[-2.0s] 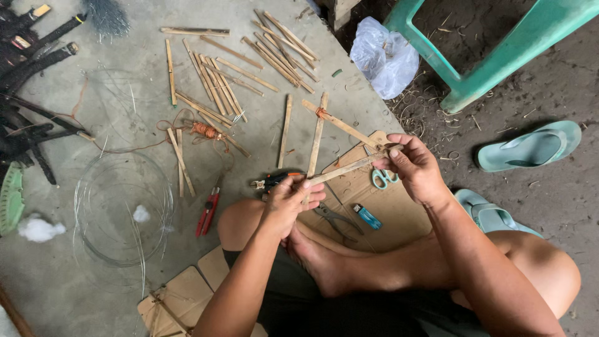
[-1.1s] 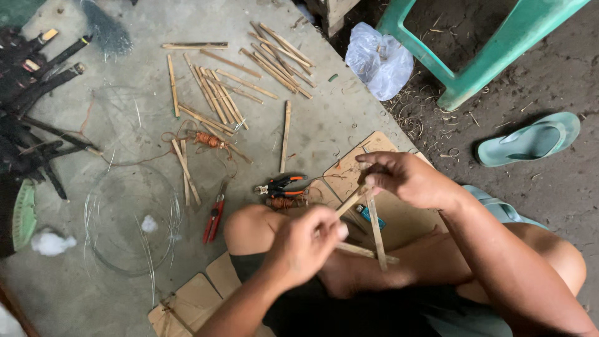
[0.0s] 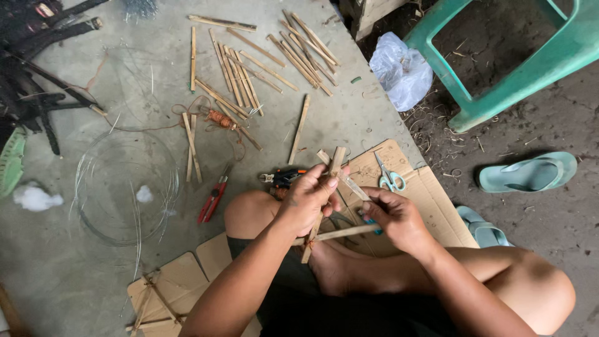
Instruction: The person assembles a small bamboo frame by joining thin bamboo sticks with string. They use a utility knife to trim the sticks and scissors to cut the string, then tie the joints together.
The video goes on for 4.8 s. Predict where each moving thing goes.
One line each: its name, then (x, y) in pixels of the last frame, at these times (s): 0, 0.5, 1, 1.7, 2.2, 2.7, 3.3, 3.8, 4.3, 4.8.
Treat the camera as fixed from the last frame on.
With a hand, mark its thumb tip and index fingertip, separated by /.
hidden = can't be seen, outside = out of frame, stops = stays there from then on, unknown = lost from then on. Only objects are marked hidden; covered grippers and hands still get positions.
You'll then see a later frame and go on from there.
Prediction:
pair of bamboo sticks tied with orange string: (316, 232) (319, 232) (318, 234) (319, 234) (320, 235) (319, 234) (324, 240) (318, 230) (317, 229) (330, 212)
single flat bamboo stick: (354, 186) (357, 183) (357, 196) (356, 193) (357, 192) (359, 195) (365, 206) (378, 203) (378, 202) (371, 199)
left hand: (335, 181)/(342, 168) (335, 179)/(345, 173) (334, 179)/(339, 170) (334, 179)/(344, 174) (335, 177)/(344, 173) (331, 175)/(341, 170) (345, 185)/(352, 182) (367, 220)/(364, 197) (367, 221)/(364, 197) (363, 185)/(362, 169)
right hand: (368, 207)/(361, 192) (369, 200)/(363, 190) (364, 207)/(355, 199) (368, 206)/(360, 195) (368, 205)/(360, 196) (376, 203)/(363, 199) (384, 194)/(372, 186) (386, 215)/(381, 203) (387, 214)/(381, 202) (364, 203)/(360, 188)

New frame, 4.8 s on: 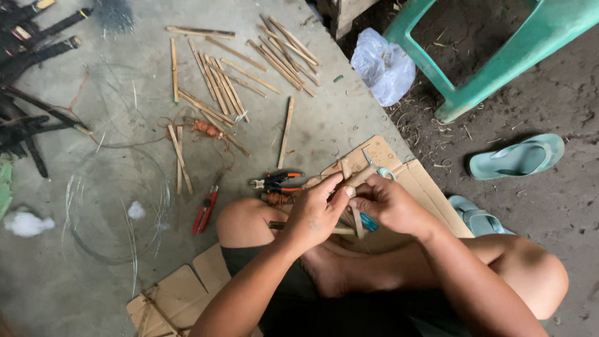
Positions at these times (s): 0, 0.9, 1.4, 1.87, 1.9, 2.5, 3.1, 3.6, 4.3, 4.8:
pair of bamboo sticks tied with orange string: (318, 215) (183, 211) (180, 257) (249, 197) (261, 193) (334, 182) (336, 176) (329, 180) stops
single flat bamboo stick: (354, 201) (339, 186) (394, 204) stops
red utility knife: (207, 207) (213, 209) (216, 210) (225, 164) (245, 144) (468, 123) (472, 137) (436, 142) (428, 151) (428, 148)
left hand: (348, 187)/(347, 171) (171, 198)/(171, 183) (179, 232)/(180, 223) (255, 191)/(263, 181) (266, 186)/(274, 177) (360, 158)/(364, 160) (378, 154)/(381, 153) (372, 154)/(374, 160) (365, 157)/(362, 162) (367, 158)/(369, 164)
right hand: (353, 204)/(348, 189) (345, 202)/(347, 196) (222, 235)/(226, 229) (275, 171)/(268, 164) (286, 161)/(279, 152) (441, 171)/(435, 143) (398, 166)/(404, 154) (382, 158)/(395, 157) (378, 164)/(390, 165) (377, 163)/(388, 162)

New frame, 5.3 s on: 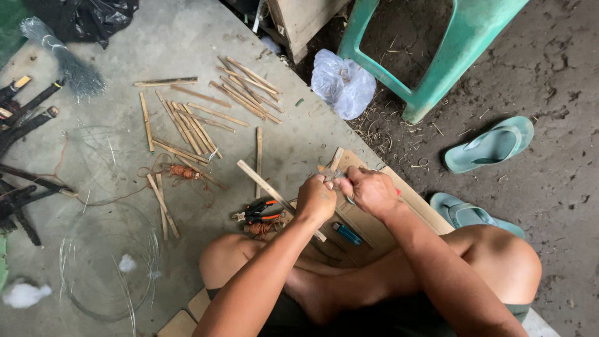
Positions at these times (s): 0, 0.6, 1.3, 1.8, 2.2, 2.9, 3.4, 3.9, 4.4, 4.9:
pair of bamboo sticks tied with orange string: (291, 207) (286, 206) (282, 205) (276, 225) (276, 228) (273, 229) (261, 229) (280, 220) (268, 227) (278, 223)
red utility knife: (348, 180) (343, 182) (369, 173) (337, 200) (338, 196) (332, 196) (353, 176) (336, 191) (350, 172) (334, 192)
left hand: (328, 188)/(330, 190) (327, 190)/(328, 190) (320, 202)/(318, 198) (314, 198)/(319, 203) (317, 197)/(317, 203) (314, 201)/(314, 205) (300, 204)/(298, 208) (315, 193)/(314, 195) (304, 198)/(303, 202) (314, 202)/(312, 201)
right hand: (343, 179)/(356, 176) (337, 186)/(351, 185) (364, 173)/(367, 172) (331, 203)/(344, 202) (328, 202)/(342, 198) (326, 201)/(340, 198) (354, 169)/(360, 172) (326, 193)/(342, 191) (349, 167)/(356, 169) (327, 191)/(340, 187)

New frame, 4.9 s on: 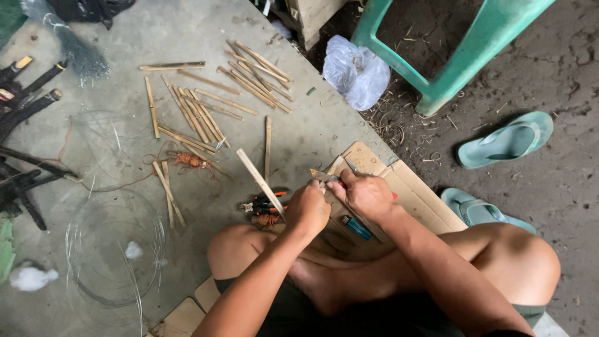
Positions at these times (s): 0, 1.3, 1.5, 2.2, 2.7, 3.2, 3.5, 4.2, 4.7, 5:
pair of bamboo sticks tied with orange string: (285, 212) (277, 214) (283, 209) (282, 209) (278, 218) (277, 213) (276, 217) (273, 220) (277, 215) (280, 214)
red utility knife: (343, 183) (360, 170) (343, 184) (340, 185) (404, 151) (338, 186) (382, 158) (385, 161) (338, 191) (341, 189)
left hand: (322, 193)/(320, 191) (318, 196)/(316, 197) (321, 192)/(317, 191) (322, 186)/(318, 188) (317, 201)/(314, 198) (318, 185)/(317, 189) (319, 198)/(317, 200) (316, 204)/(312, 204) (319, 189)/(315, 192) (319, 194)/(312, 191)
right hand: (336, 182)/(349, 179) (360, 168)/(370, 171) (337, 189)/(351, 189) (331, 189)/(345, 190) (385, 147)/(394, 153) (332, 190)/(346, 189) (373, 149)/(386, 152) (367, 160)/(375, 162) (329, 195)/(344, 193) (331, 192)/(349, 193)

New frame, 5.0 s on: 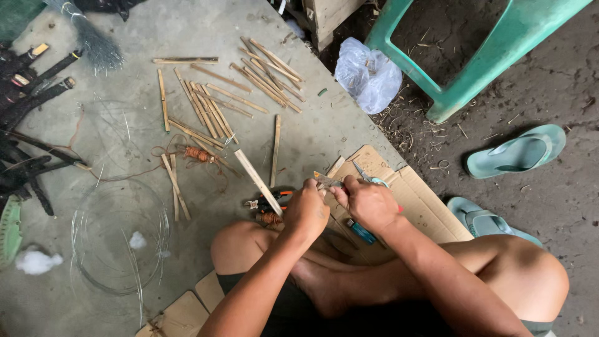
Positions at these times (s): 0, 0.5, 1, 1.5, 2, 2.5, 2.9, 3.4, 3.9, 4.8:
pair of bamboo sticks tied with orange string: (283, 212) (278, 215) (281, 221) (283, 216) (279, 218) (283, 220) (272, 243) (284, 216) (270, 217) (269, 237)
red utility knife: (344, 188) (368, 166) (372, 164) (348, 186) (347, 185) (353, 185) (417, 152) (341, 191) (401, 144) (410, 148)
left hand: (323, 192)/(315, 189) (318, 188)/(315, 188) (322, 200)/(323, 202) (324, 192)/(323, 193) (319, 192)/(320, 196) (325, 195)/(325, 200) (317, 214)/(315, 215) (324, 195)/(315, 192) (309, 197)/(307, 195) (311, 207)/(309, 201)
right hand: (335, 191)/(352, 192) (367, 160)/(377, 167) (362, 159)/(374, 163) (339, 192)/(354, 191) (343, 192)/(356, 193) (346, 188)/(361, 186) (406, 143)/(416, 154) (333, 194)/(348, 193) (399, 142)/(409, 156) (396, 141)/(408, 154)

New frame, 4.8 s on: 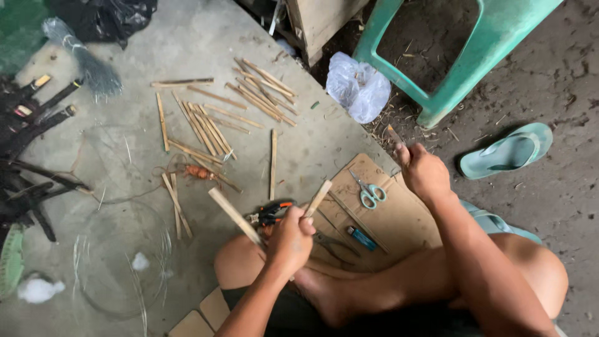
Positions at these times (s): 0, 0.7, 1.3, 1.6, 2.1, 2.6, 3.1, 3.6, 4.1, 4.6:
pair of bamboo sticks tied with orange string: (270, 243) (312, 203) (256, 218) (221, 241) (282, 247) (301, 241) (275, 235) (292, 244) (301, 248) (302, 253)
single flat bamboo stick: (358, 221) (358, 221) (358, 221) (358, 221) (358, 221) (358, 221) (359, 227) (360, 225) (346, 242) (352, 233)
red utility knife: (403, 152) (375, 177) (373, 177) (323, 180) stops
left hand: (310, 212)/(308, 207) (315, 191)/(325, 189) (242, 198)/(260, 200) (190, 218)/(222, 216) (231, 210)/(256, 218) (283, 200)/(290, 200) (261, 191)/(271, 186) (307, 202)/(311, 196) (317, 206)/(321, 200) (321, 204)/(326, 202)
right hand: (390, 145)/(402, 157) (367, 175)/(379, 178) (367, 182)/(378, 183) (327, 187)/(330, 174) (356, 180)/(332, 187) (362, 201)/(359, 200) (353, 225)/(358, 221) (359, 205)/(356, 204) (342, 221)/(337, 217) (344, 221)/(339, 211)

